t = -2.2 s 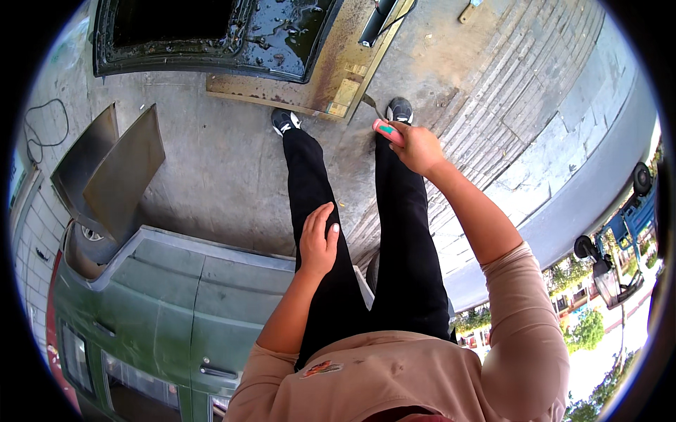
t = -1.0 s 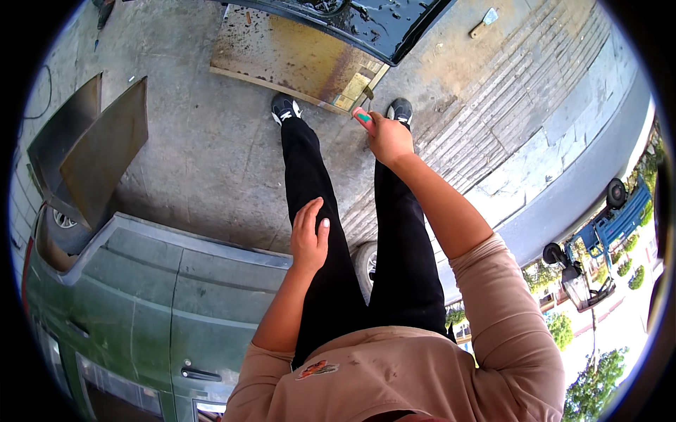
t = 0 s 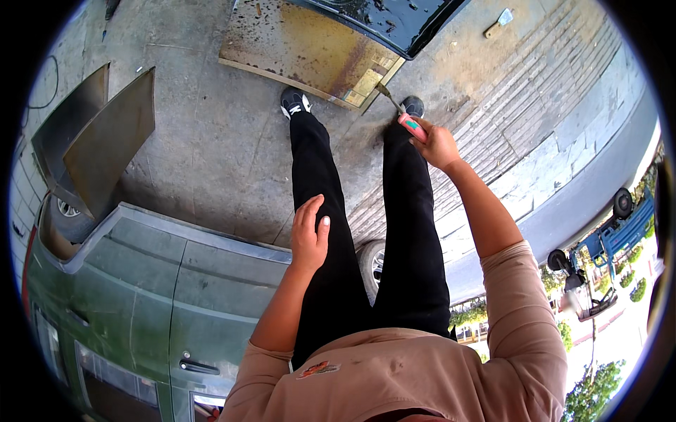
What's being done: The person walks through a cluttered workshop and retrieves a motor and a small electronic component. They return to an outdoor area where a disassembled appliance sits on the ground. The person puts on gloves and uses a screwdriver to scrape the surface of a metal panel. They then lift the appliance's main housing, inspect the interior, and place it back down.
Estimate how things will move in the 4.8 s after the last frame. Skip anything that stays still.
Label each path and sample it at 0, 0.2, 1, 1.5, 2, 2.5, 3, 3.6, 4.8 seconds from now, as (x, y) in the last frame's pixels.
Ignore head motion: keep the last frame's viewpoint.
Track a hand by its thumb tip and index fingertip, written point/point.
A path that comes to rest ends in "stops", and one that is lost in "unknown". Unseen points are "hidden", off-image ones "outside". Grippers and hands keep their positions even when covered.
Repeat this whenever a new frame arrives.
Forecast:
long scraper with pink and green handle: (404, 116) (416, 115) (391, 150) (379, 135) (378, 136) (370, 136) (348, 132) (371, 134) (398, 145)
right hand: (414, 142)/(411, 118) (429, 140)/(425, 118) (399, 171)/(398, 150) (386, 157)/(387, 138) (385, 157)/(386, 138) (377, 150)/(376, 132) (355, 150)/(358, 134) (379, 151)/(378, 135) (409, 160)/(403, 143)

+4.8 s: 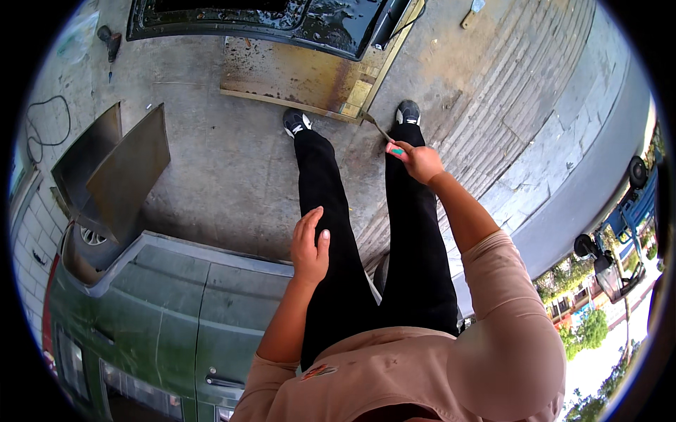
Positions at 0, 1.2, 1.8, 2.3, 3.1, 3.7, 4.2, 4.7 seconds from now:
long scraper with pink and green handle: (391, 145) (337, 148) (332, 149) (338, 151) (336, 158) (246, 175) (200, 158) (191, 102)
left hand: (326, 229)/(322, 210) (348, 152)/(354, 153) (346, 143)/(355, 141) (349, 148)/(354, 146) (354, 153)/(361, 152) (221, 215)/(215, 206) (174, 190)/(169, 185) (136, 121)/(134, 115)
right hand: (404, 157)/(396, 142) (351, 161)/(354, 145) (357, 156)/(360, 142) (357, 159)/(359, 147) (361, 170)/(363, 147) (361, 229)/(371, 192) (406, 247)/(420, 224) (285, 240)/(303, 213)

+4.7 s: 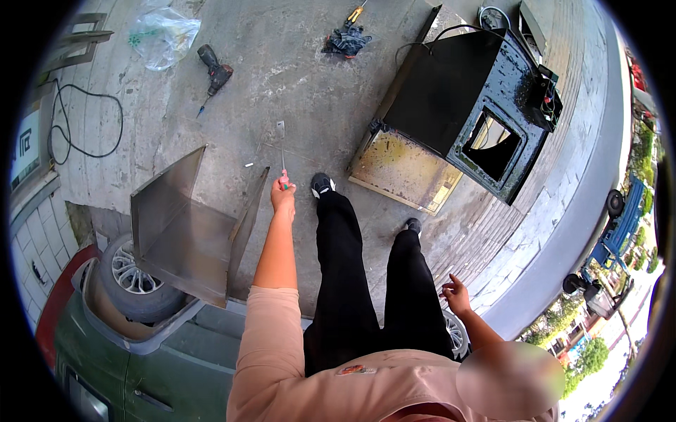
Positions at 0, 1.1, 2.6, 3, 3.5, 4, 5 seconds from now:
long scraper with pink and green handle: (284, 172) (222, 88) (222, 88) (222, 88) (222, 88) (222, 88) hidden
grey appliance power cord: (449, 30) (449, 30) outside outside (462, 23) stops
left hand: (294, 187)/(288, 179) (244, 34)/(236, 22) (538, 22)/(526, 5) outside/(560, 3) outside outside (329, 44)/(338, 47)
right hand: (445, 290)/(452, 274) (429, 238)/(428, 233) (301, 175)/(303, 174) (329, 188)/(330, 186) (324, 184)/(328, 187) (340, 25)/(357, 39) (322, 55)/(325, 64)

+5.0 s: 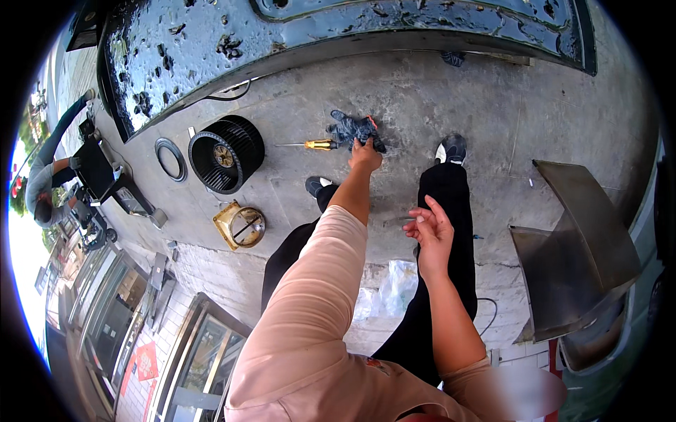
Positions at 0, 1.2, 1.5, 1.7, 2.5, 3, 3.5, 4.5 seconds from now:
grey knit glove with orange cuff: (351, 129) (219, 305) (215, 392) outside outside outside outside hidden
grey knit glove with orange cuff: (367, 132) (307, 328) (252, 382) (209, 421) outside hidden hidden hidden
left hand: (375, 153)/(370, 137) (217, 315)/(204, 302) (191, 392)/(181, 374) outside outside outside unknown
right hand: (418, 216)/(424, 197) (337, 347)/(340, 355) (278, 404)/(272, 412) outside unknown

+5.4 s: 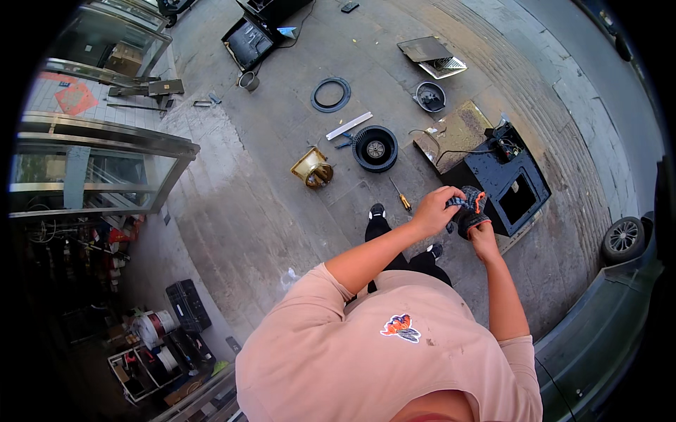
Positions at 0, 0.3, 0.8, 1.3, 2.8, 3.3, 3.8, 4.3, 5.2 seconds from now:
grey knit glove with orange cuff: (466, 200) (452, 181) (459, 196) (457, 204) (455, 206) (447, 206) (461, 197) (449, 177) (460, 229)
grey knit glove with orange cuff: (471, 219) (498, 206) (497, 208) (510, 212) (470, 221) (466, 224) (458, 226) (469, 225) (489, 229)
left hand: (456, 208)/(461, 199) (443, 189)/(446, 181) (451, 179)/(453, 183) (455, 191)/(461, 195) (459, 196)/(470, 202) (463, 208)/(466, 208) (468, 194)/(481, 195) (463, 166)/(470, 161) (481, 234)/(481, 228)
right hand: (468, 228)/(465, 218) (502, 209)/(499, 198) (500, 217)/(501, 216) (499, 212)/(499, 210) (448, 237)/(451, 226) (447, 237)/(450, 227) (438, 241)/(441, 233) (462, 231)/(460, 228) (492, 232)/(488, 227)

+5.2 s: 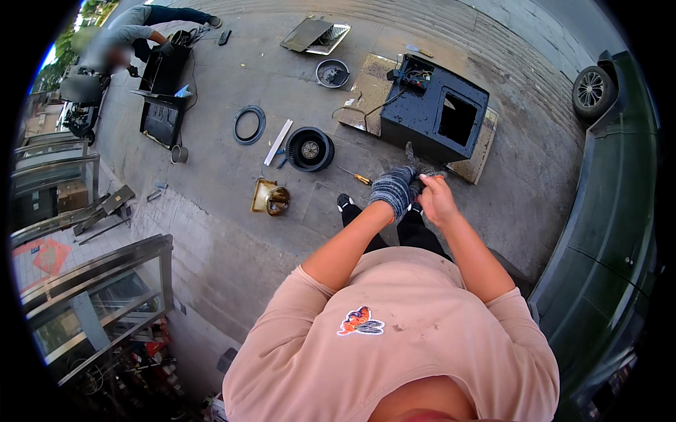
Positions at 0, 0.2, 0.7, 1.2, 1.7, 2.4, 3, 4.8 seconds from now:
grey knit glove with orange cuff: (392, 190) (393, 187) (395, 192) (412, 199) (427, 204) (488, 219) (465, 146) (486, 181)
grey knit glove with orange cuff: (420, 174) (422, 174) (414, 152) (434, 164) (453, 180) (488, 199) (520, 172) (519, 93)
left hand: (416, 182)/(414, 177) (413, 176)/(417, 172) (424, 186)/(424, 173) (435, 191)/(439, 186) (448, 205)/(450, 205) (502, 226)/(505, 226) (488, 142)/(489, 144) (483, 169)/(476, 176)
right hand: (423, 176)/(417, 173) (416, 182)/(410, 179) (423, 162)/(415, 158) (434, 150)/(416, 145) (458, 170)/(441, 163) (468, 197)/(476, 175) (502, 159)/(502, 139) (514, 98)/(508, 98)

